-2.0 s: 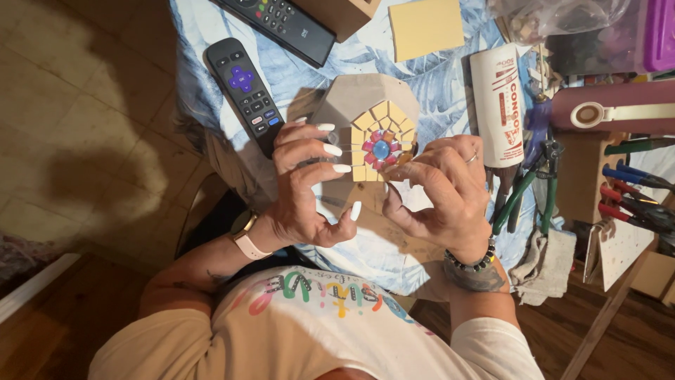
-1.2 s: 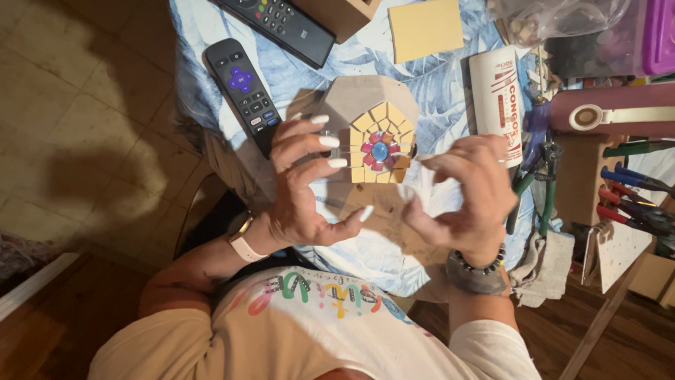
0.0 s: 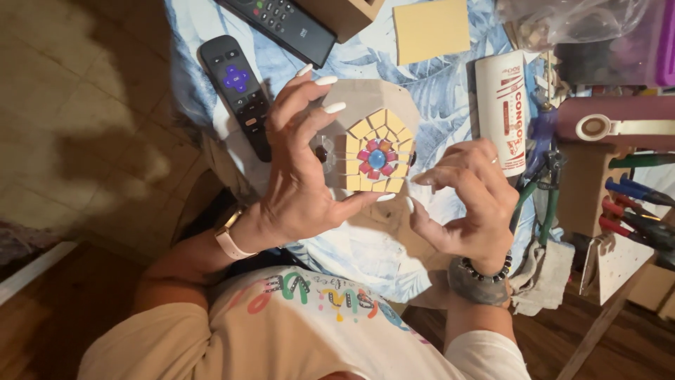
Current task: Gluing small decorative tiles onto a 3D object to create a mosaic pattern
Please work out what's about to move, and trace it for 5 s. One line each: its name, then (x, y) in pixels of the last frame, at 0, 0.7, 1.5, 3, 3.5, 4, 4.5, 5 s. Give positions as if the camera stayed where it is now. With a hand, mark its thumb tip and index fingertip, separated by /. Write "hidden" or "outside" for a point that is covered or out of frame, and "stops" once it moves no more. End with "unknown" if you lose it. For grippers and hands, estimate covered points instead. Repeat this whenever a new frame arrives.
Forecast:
left hand: (395, 188)/(332, 109) (395, 188)/(334, 109) (391, 186)/(334, 110) (384, 179)/(330, 105) (386, 180)/(331, 105) stops
right hand: (415, 193)/(423, 181) (406, 187)/(413, 182) (403, 190)/(414, 189) (407, 197)/(387, 189) (405, 198)/(386, 188) (399, 202)/(388, 190) stops

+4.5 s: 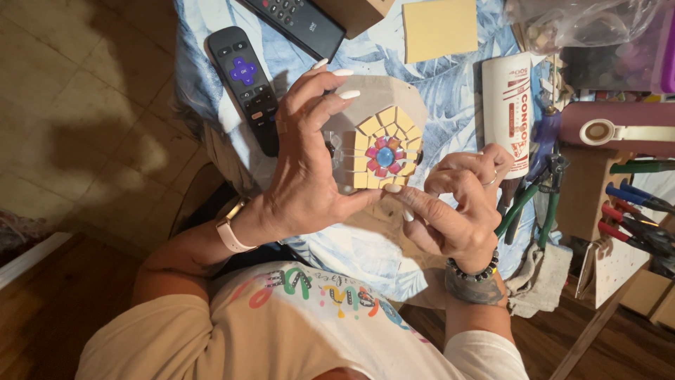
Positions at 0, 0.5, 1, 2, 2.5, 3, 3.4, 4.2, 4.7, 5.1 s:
left hand: (401, 180)/(346, 98) (398, 180)/(345, 98) (376, 196)/(342, 124) (328, 193)/(306, 145) (330, 185)/(309, 143) (349, 209)/(327, 150) (371, 196)/(343, 138) (378, 199)/(354, 140) stops
right hand: (410, 201)/(395, 186) (410, 201)/(399, 188) (454, 198)/(444, 181) (488, 180)/(447, 187) (403, 199)/(396, 191) (430, 202)/(441, 187) (439, 191)/(446, 161) (398, 197)/(396, 175) (396, 194)/(398, 177) (394, 193)/(396, 176)

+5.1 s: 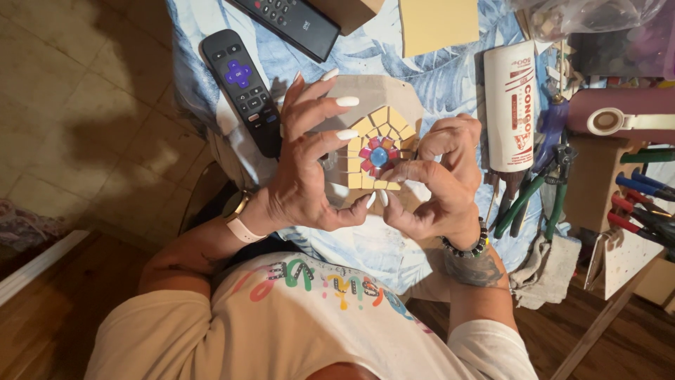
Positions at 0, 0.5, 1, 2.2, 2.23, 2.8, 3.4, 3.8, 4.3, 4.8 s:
right hand: (387, 190)/(389, 173) (384, 190)/(389, 172) (443, 192)/(458, 163) (415, 190)/(423, 171) (411, 190)/(423, 172) (384, 200)/(403, 174) (386, 190)/(393, 173) stops

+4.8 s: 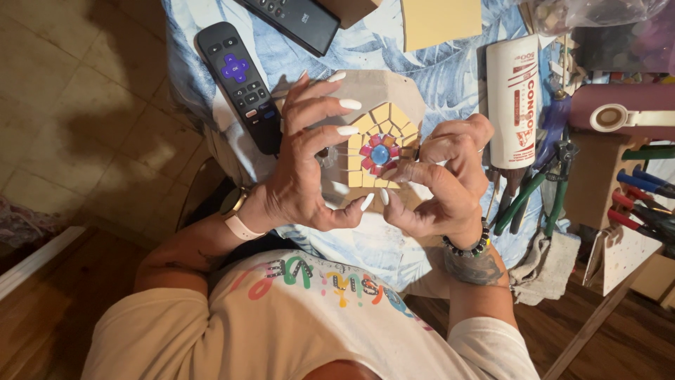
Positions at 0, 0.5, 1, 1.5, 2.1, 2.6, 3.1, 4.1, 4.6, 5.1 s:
left hand: (366, 199)/(344, 133) (352, 194)/(337, 139) (356, 193)/(336, 136) (341, 204)/(330, 143) (307, 212)/(303, 130) (314, 212)/(304, 131) (319, 207)/(306, 130) (327, 211)/(310, 133) (325, 206)/(310, 133) (326, 204)/(313, 133)
right hand: (387, 190)/(397, 170) (389, 197)/(399, 174) (396, 193)/(397, 166) (415, 219)/(423, 185) (360, 199)/(443, 175) (371, 188)/(441, 167) (392, 187)/(450, 164) (395, 186)/(422, 172) (396, 183)/(418, 177) (393, 185)/(415, 176)

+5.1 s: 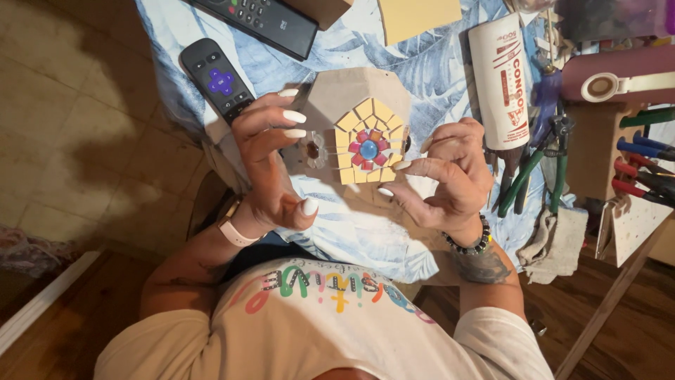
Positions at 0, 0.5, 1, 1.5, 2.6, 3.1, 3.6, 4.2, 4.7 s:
white glue bottle with red lettering: (499, 82) (499, 82) (499, 82) (499, 82) outside (640, 204) (627, 200) (647, 232) (504, 100)
small yellow mosaic tile: (387, 174) (388, 177) (416, 253) (397, 288) (433, 287) (436, 274) (428, 269) (437, 273) (429, 268)
left hand: (319, 206)/(298, 139) (321, 208)/(298, 141) (377, 299)/(375, 273) (400, 297)/(403, 283) (433, 302)/(435, 304) (436, 288)/(438, 289) (429, 283)/(436, 283) (433, 285)/(437, 290) (417, 255)/(419, 259)
right hand: (384, 181)/(404, 169) (387, 181)/(407, 174) (418, 263)/(434, 264) (419, 297)/(412, 307) outside (628, 281)/outside (594, 253)/(641, 190) (586, 254)/outside (488, 137)/(518, 122)

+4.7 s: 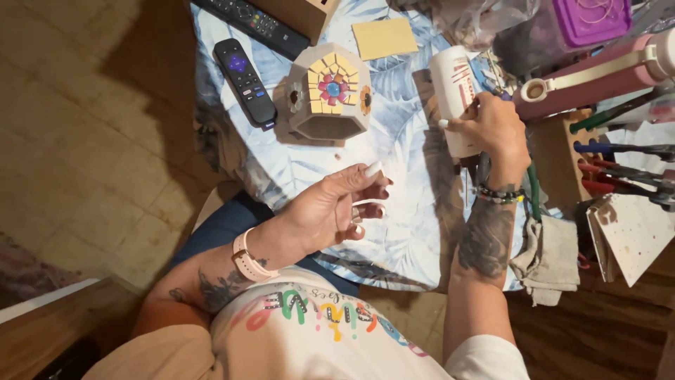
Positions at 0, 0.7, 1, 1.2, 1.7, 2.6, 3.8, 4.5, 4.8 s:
small yellow mosaic tile: (378, 163) (372, 168) (376, 162) (373, 158) (373, 144) (351, 111) stops
left hand: (373, 167)/(379, 182) (370, 164)/(373, 170) (348, 150)/(373, 160) (330, 147)/(374, 160) (343, 173)/(368, 166) (340, 161)/(343, 164) (336, 151)/(336, 158) stops
right hand: (448, 128)/(473, 118) (376, 173)/(379, 168) (380, 160)/(383, 157) (380, 158)/(384, 154) (378, 144)/(381, 137) (359, 115)/(358, 103) (356, 118)/(347, 110) (349, 108)/(349, 110) (348, 109)/(348, 110)

